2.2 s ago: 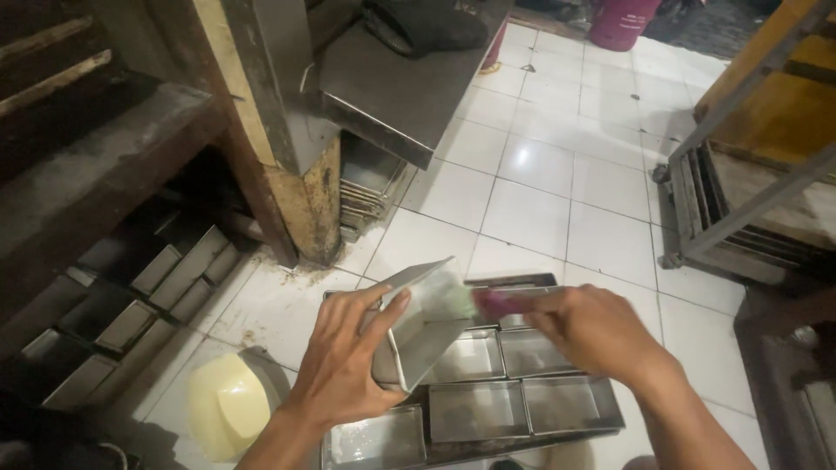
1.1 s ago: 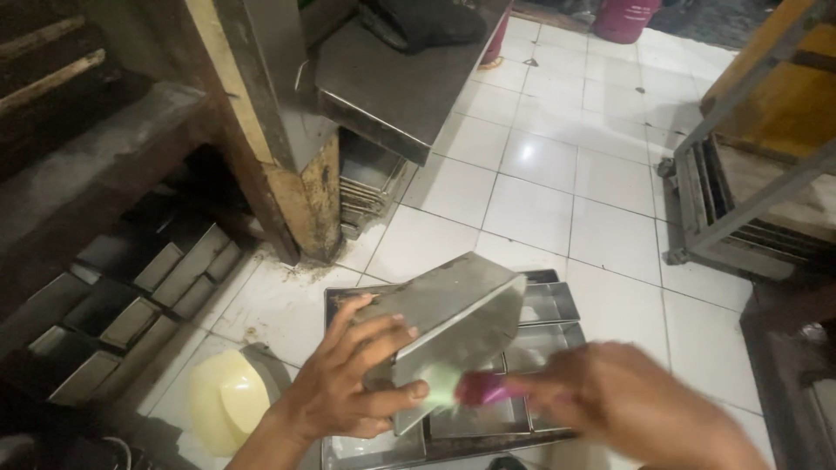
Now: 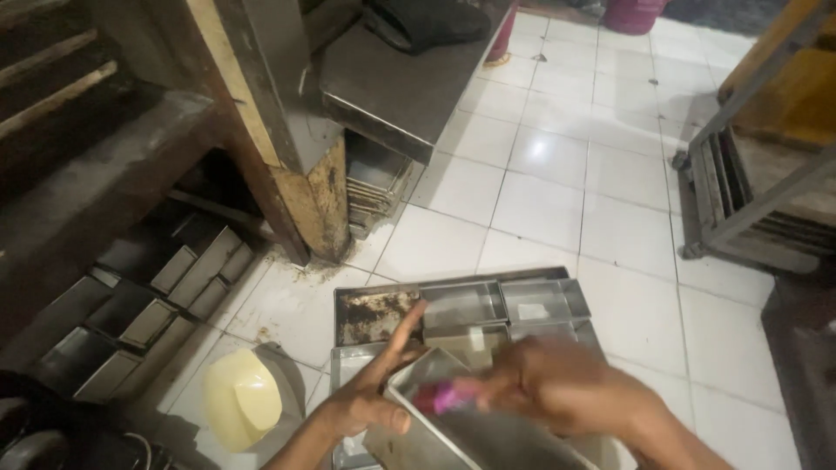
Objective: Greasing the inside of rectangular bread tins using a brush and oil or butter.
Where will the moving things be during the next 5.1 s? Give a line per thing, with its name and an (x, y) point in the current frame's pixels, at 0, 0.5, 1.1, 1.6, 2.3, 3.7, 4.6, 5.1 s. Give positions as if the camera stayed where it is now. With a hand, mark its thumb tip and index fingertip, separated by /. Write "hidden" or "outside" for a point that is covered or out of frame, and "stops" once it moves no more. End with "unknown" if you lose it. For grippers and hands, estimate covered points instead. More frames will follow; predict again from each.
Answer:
purple brush with green bristles: (448, 396) (470, 328) (463, 336) (492, 349) (475, 354) (572, 250) (572, 254) (564, 253)
rectangular metal bread tin: (451, 424) (457, 411) (449, 378) (447, 378) (475, 388) (379, 311) (372, 308) (369, 305)
left hand: (405, 418)/(424, 293) (400, 405)/(412, 286) (429, 397)/(372, 278) (423, 403)/(368, 276) (449, 418)/(401, 284) (400, 324)/(363, 282) (439, 341)/(420, 282) (439, 323)/(431, 266)
right hand: (493, 397)/(467, 397) (513, 357)/(502, 350) (485, 336)/(471, 332) (500, 337)/(503, 350) (504, 343)/(500, 348) (600, 276)/(591, 265) (603, 282)/(592, 268) (590, 284)/(576, 270)

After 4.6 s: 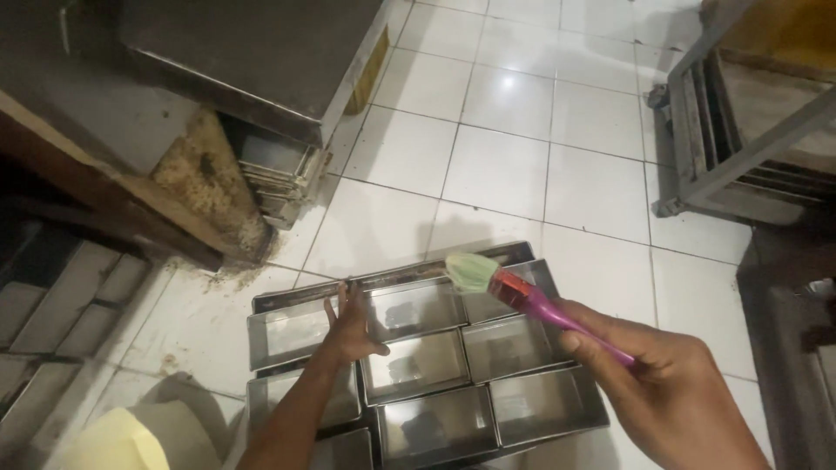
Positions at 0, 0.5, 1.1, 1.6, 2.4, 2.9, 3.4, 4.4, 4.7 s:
purple brush with green bristles: (529, 299) (517, 300) (520, 308) (504, 316) (311, 448) (463, 385) (459, 365) (529, 372) (518, 379)
rectangular metal bread tin: (415, 308) (420, 303) (424, 301) (418, 314) outside (455, 426) (471, 427) (460, 423) (454, 422)
left hand: (387, 358)/(362, 287) (386, 335)/(373, 267) (402, 344)/(386, 257) (410, 352)/(348, 241) outside/(249, 385) (445, 464)/(421, 466) (475, 467)/(402, 420) outside/(435, 378) (441, 468)/(420, 377)
right hand: (570, 349)/(556, 319) (552, 352)/(533, 326) (553, 342)/(537, 325) (541, 346)/(535, 348) (359, 467)/(352, 454) (484, 393)/(479, 401) (500, 406)/(480, 413) (562, 379)/(556, 391) (569, 389)/(545, 385)

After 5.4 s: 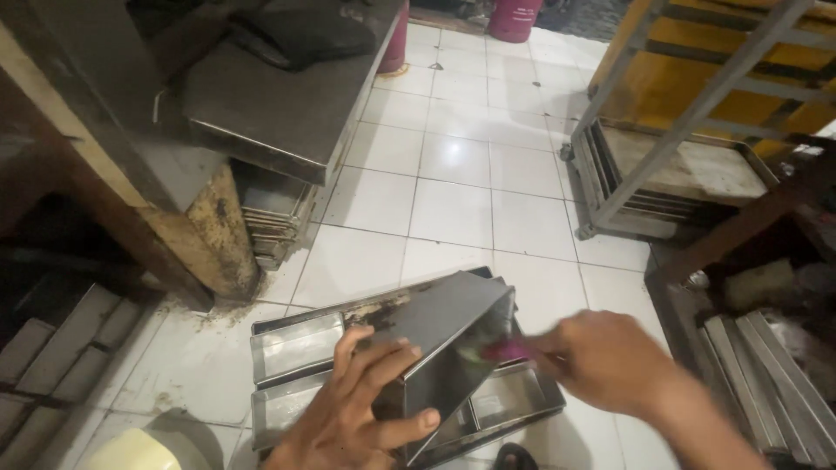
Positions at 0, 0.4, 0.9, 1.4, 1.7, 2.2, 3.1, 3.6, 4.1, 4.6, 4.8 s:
purple brush with green bristles: (507, 350) (497, 349) (450, 401) (462, 441) (431, 419) (461, 373) (495, 363) (497, 348) (508, 354) (462, 343) (538, 289)
rectangular metal bread tin: (444, 352) (450, 354) (454, 365) (451, 396) (473, 430) (471, 449) (463, 398) (448, 400) (454, 401) (480, 404) (443, 358)
left hand: (428, 428)/(430, 413) (421, 438)/(423, 425) (425, 433)/(421, 411) (420, 459)/(406, 339) outside/(392, 306) (412, 457)/(407, 318) (425, 426)/(351, 297) (423, 430)/(353, 298) (429, 436)/(358, 299) (450, 439)/(384, 300) (425, 387)/(373, 282)
right hand: (536, 361)/(520, 367) (522, 355)/(510, 358) (494, 418)/(493, 417) (511, 457)/(477, 452) (478, 432)/(458, 421) (512, 399)/(486, 387) (505, 363)/(509, 379) (516, 344)/(509, 350) (525, 355)/(523, 355) (496, 345)/(482, 343) (559, 305)/(553, 296)

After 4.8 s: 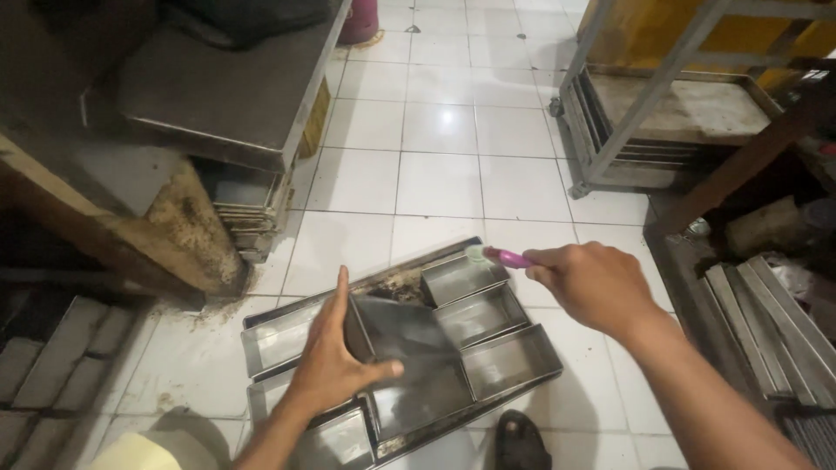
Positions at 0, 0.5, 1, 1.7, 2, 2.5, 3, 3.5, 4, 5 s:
purple brush with green bristles: (509, 258) (515, 264) (502, 261) (506, 269) (483, 287) (451, 280) (367, 344) (396, 340) (373, 319) (459, 277)
rectangular metal bread tin: (402, 346) (386, 297) (374, 294) stops
rectangular metal bread tin: (382, 351) (382, 351) (382, 351) (392, 338) (398, 330) (419, 311) (385, 318) (367, 315) (379, 312) (363, 320)
left hand: (402, 371)/(338, 269) (369, 332)/(344, 265) (357, 391)/(354, 330) (365, 386)/(361, 309) (399, 373)/(369, 287) (422, 373)/(377, 290) (395, 379)/(322, 303) (401, 375)/(367, 339) (408, 371)/(345, 310) (389, 381)/(346, 280)
right hand: (531, 273)/(526, 264) (545, 283)/(536, 268) (537, 280)/(527, 269) (530, 288)/(519, 268) (511, 295)/(498, 296) (462, 289)/(453, 299) (403, 347)/(364, 328) (414, 336)/(428, 349) (398, 326)/(390, 337) (492, 285)/(477, 292)

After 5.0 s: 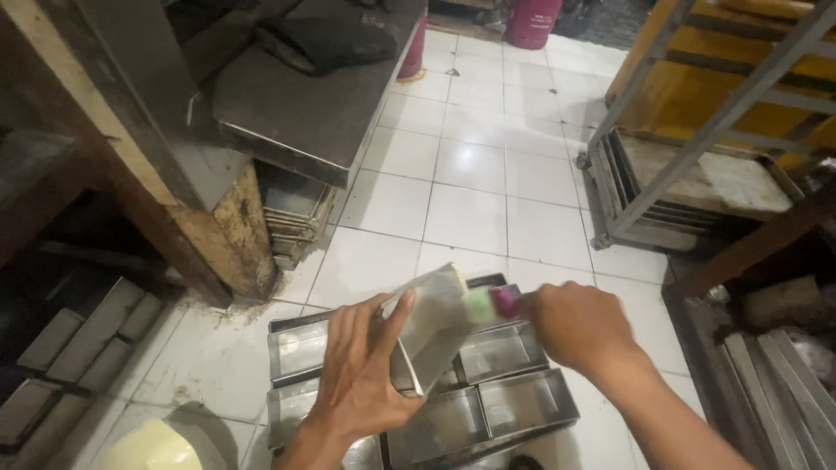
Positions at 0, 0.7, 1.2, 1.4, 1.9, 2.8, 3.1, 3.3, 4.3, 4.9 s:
purple brush with green bristles: (507, 303) (432, 326) (471, 325) (509, 334) (479, 350) (455, 345) (464, 356) (447, 388) (520, 383) (481, 392)
rectangular metal bread tin: (425, 329) (455, 372) (451, 377) (456, 382) (463, 389) (464, 430) (472, 437) (488, 427) (459, 361) (478, 354)
left hand: (427, 393)/(408, 291) (441, 412)/(382, 279) (429, 411)/(372, 284) (437, 422)/(385, 293) (436, 422)/(386, 292) (397, 406)/(423, 321) (410, 433)/(428, 328) (425, 452)/(408, 306) (432, 417)/(431, 415) (448, 410)/(450, 415)
right hand: (539, 314)/(521, 319) (477, 334)/(455, 318) (500, 325)/(492, 322) (530, 328)/(526, 328) (500, 347)/(493, 348) (499, 364)/(476, 351) (501, 352)/(466, 357) (503, 392)/(464, 384) (547, 393)/(531, 391) (511, 427)/(491, 414)

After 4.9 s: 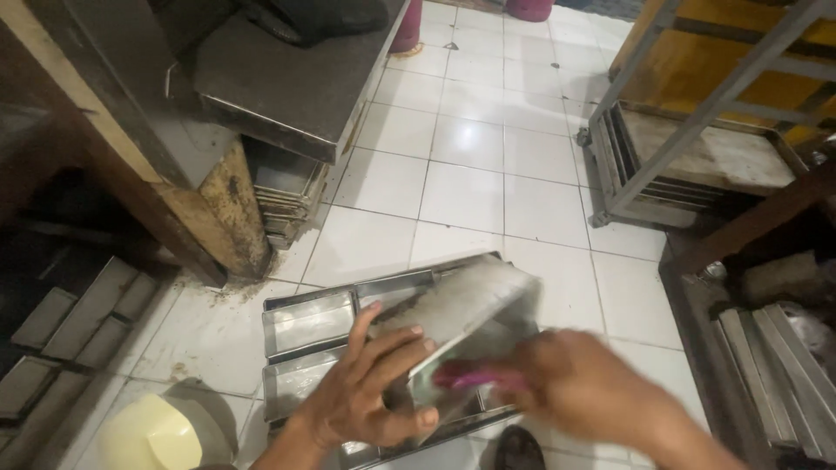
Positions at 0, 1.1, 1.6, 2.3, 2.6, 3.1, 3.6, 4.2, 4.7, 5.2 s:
purple brush with green bristles: (468, 375) (555, 236) (570, 268) (564, 276) (569, 280) (569, 293) (544, 323) (467, 334) (467, 287) (481, 279)
rectangular metal bread tin: (460, 337) (439, 321) (422, 330) (434, 330) (434, 330) (434, 330) (434, 330) hidden hidden hidden
rectangular metal bread tin: hidden (430, 400) (430, 400) (430, 400) (435, 394) (444, 399) (465, 360) (457, 327) (438, 334) (444, 326)
left hand: (436, 393)/(437, 399) (421, 374)/(402, 274) (408, 369)/(393, 298) (404, 398)/(389, 348) (395, 448)/(393, 370) (422, 436)/(405, 361) (445, 407)/(418, 308) (443, 397)/(400, 318) (435, 402)/(397, 333) (448, 401)/(432, 343)
right hand: (498, 410)/(478, 397) (582, 272)/(580, 262) (600, 306)/(587, 275) (594, 314)/(586, 284) (598, 318)/(586, 283) (591, 325)/(578, 293) (575, 329)/(558, 330) (483, 345)/(457, 346) (489, 309)/(492, 301) (500, 309)/(489, 319)

